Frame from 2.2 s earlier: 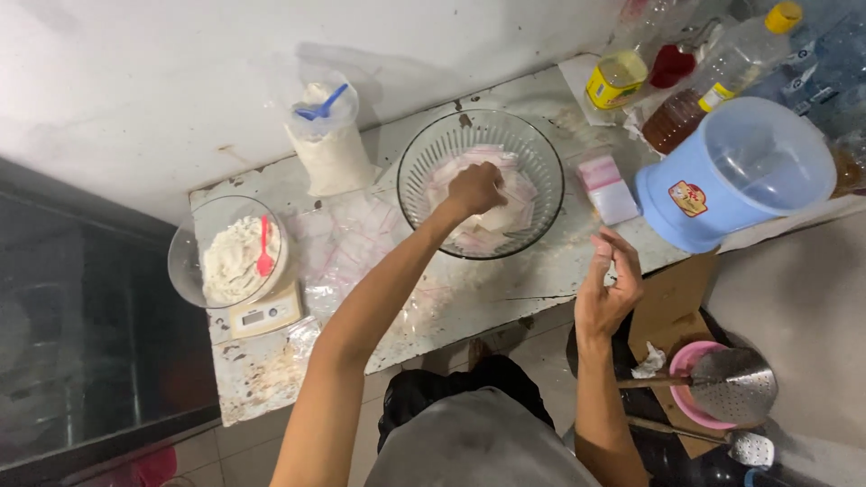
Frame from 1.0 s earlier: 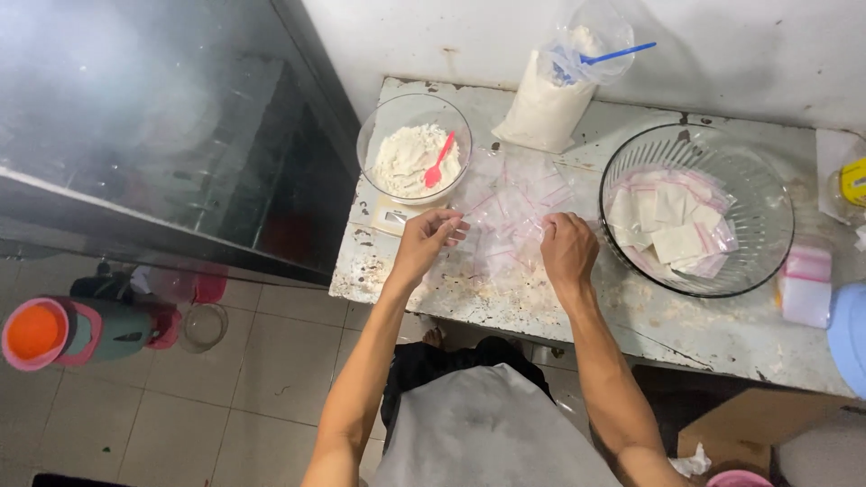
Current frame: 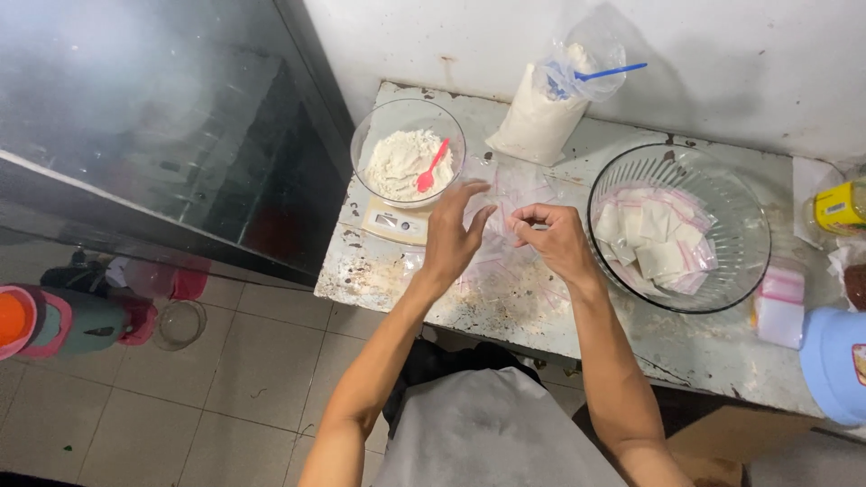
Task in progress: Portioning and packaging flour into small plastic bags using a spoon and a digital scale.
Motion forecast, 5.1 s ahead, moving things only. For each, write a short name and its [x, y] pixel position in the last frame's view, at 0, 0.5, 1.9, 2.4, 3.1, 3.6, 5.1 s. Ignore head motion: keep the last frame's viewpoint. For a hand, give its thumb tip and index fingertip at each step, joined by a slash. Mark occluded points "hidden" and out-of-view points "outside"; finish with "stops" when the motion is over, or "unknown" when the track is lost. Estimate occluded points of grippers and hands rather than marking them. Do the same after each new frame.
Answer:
small clear zip bag: [509, 223] [474, 221] [490, 197] [485, 195] [430, 196] [411, 194] [346, 166]
left hand: [491, 204]/[490, 187] [472, 213]/[471, 204] [485, 205]/[478, 212] [493, 205]/[487, 165] [432, 200]/[427, 175] [415, 199]/[411, 176] [368, 173]/[344, 142]
right hand: [514, 223]/[507, 218] [472, 220]/[472, 216] [506, 192]/[508, 188] [493, 191]/[507, 190] [440, 194]/[433, 196] [412, 197]/[407, 189] [442, 150]/[441, 150]

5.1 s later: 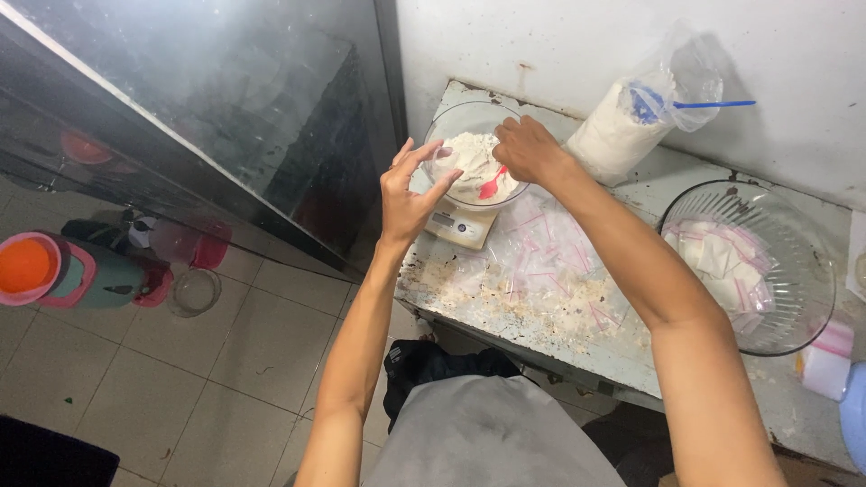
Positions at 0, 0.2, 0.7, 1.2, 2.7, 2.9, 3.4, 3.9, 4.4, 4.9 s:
red plastic spoon: [495, 179] [492, 172] [493, 152] [472, 165] [526, 148] [504, 172] [463, 172] [519, 142] [521, 148] [529, 148]
small clear zip bag: [441, 162] [436, 164] [434, 161] [421, 165] [462, 150] [444, 144] [430, 149] [452, 151] [488, 156] [452, 152]
left hand: [462, 171]/[443, 138] [456, 176]/[437, 142] [450, 169]/[432, 137] [441, 174]/[420, 143] [481, 154]/[462, 123] [461, 151]/[438, 118] [451, 158]/[428, 125] [475, 158]/[456, 124] [508, 162]/[494, 130] [476, 154]/[455, 123]
right hand: [514, 155]/[512, 155] [517, 153]/[516, 150] [517, 147]/[520, 160] [490, 167]/[486, 166] [560, 141]/[551, 142] [527, 172]/[519, 171] [484, 168]/[476, 164] [553, 151]/[547, 134] [550, 148]/[546, 135] [551, 152]/[551, 150]

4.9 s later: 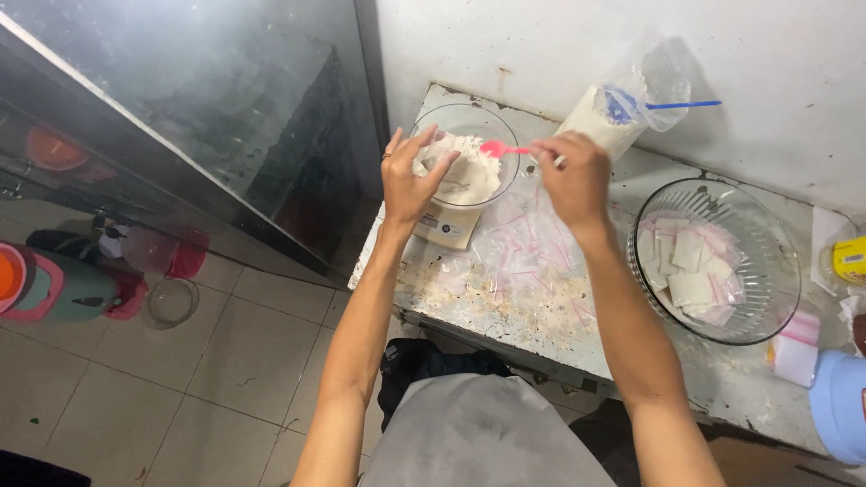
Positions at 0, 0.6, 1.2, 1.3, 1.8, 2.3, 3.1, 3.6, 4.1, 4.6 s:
red plastic spoon: [510, 150] [471, 178] stops
small clear zip bag: [436, 153] [493, 168] [601, 192] [628, 196] [669, 210] [673, 218] [628, 176] [623, 180] [622, 181] [635, 181]
left hand: [459, 155]/[438, 124] [504, 180]/[495, 143] [583, 196]/[587, 193] [610, 206]/[608, 188] [665, 191]/[666, 189] [671, 201]/[674, 200] [649, 205]/[644, 194] [661, 211]/[653, 212] [630, 191]/[626, 186] [644, 204]/[639, 191]
right hand: [532, 153]/[531, 150] [503, 180]/[509, 162] [637, 178]/[639, 172] [663, 183]/[663, 176] [692, 207]/[691, 199] [690, 212]/[689, 212] [673, 201]/[660, 197] [628, 214]/[616, 213] [638, 211]/[625, 213] [651, 215]/[638, 215]

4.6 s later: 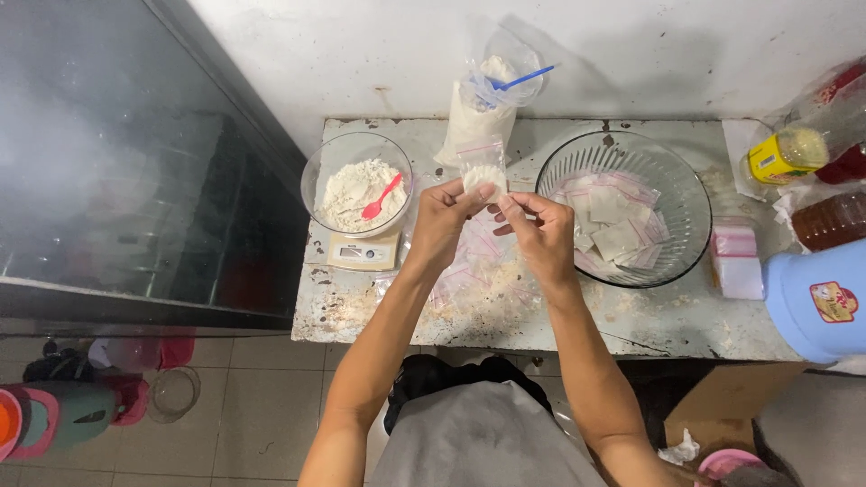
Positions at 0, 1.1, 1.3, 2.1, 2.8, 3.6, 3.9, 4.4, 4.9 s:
small clear zip bag: [483, 170] [531, 187] [552, 188] [583, 208] [630, 202] [675, 205] [690, 211] [706, 218] [705, 212]
left hand: [499, 188]/[497, 176] [520, 198]/[521, 189] [533, 195]/[537, 190] [594, 213]/[590, 200] [611, 198]/[618, 191] [667, 221]/[670, 201] [673, 222]/[683, 206] [673, 225]/[698, 189] [678, 225]/[694, 182]
right hand: [504, 199]/[496, 201] [550, 211]/[540, 214] [572, 213]/[561, 216] [607, 234]/[595, 242] [654, 226]/[659, 209] [675, 231]/[679, 232] [692, 224]/[695, 211] [678, 223]/[671, 234] [682, 212]/[672, 224]

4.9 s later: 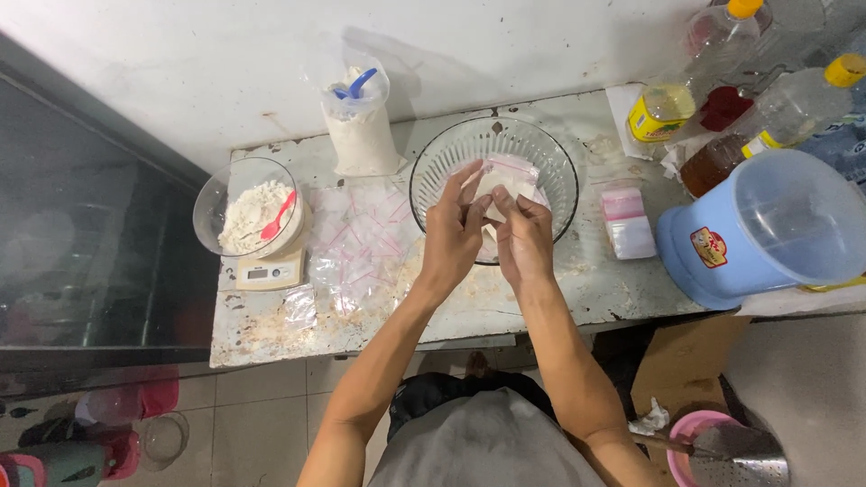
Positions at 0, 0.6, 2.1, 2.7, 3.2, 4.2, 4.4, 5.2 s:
small clear zip bag: [506, 185] [510, 182] [506, 183] [496, 165] [509, 162] [512, 166] [510, 168] [490, 173]
left hand: [480, 202]/[479, 159] [495, 197]/[487, 159] [522, 200]/[517, 182] [510, 179]/[504, 165] [517, 172]/[514, 166] [510, 174]/[509, 164] [498, 168]/[496, 158] [469, 165]/[469, 160]
right hand: [493, 189]/[487, 201] [515, 179]/[508, 178] [522, 170]/[514, 171] [514, 190]/[514, 185] [513, 189]/[513, 191] [511, 196]/[511, 197] [512, 196]/[510, 198] [497, 169]/[497, 167]

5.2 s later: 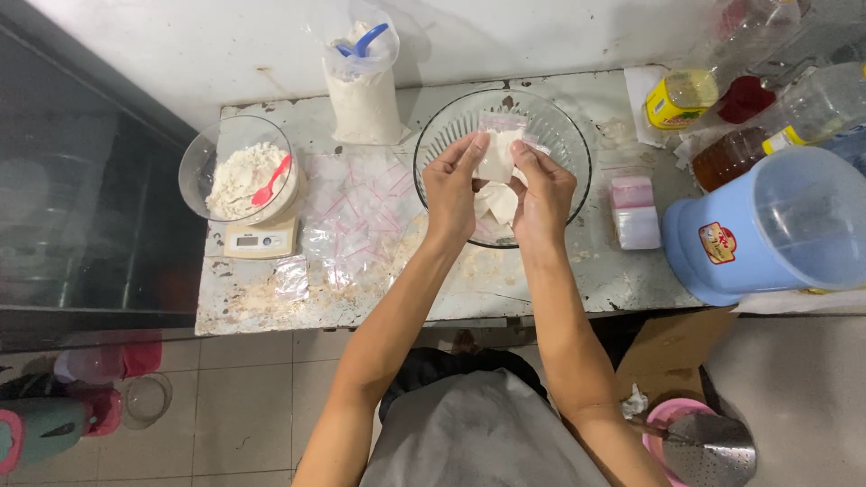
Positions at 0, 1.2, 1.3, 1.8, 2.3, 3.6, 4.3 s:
small clear zip bag: [501, 149] [513, 159] [487, 160] [486, 171] stops
small clear zip bag: hidden hidden hidden hidden [315, 195] [318, 190] [280, 184]
left hand: [482, 139]/[481, 134] [261, 224]/[273, 208] [248, 251]/[261, 234] [208, 302]/[223, 290] [177, 302]/[194, 290] [313, 199]/[313, 182] [276, 198]/[267, 179]
right hand: [512, 145]/[511, 143] [504, 153]/[521, 154] [482, 140]/[491, 141] [302, 213]/[304, 195] [316, 197]/[312, 193] [308, 187]/[316, 184] [281, 177]/[286, 183]

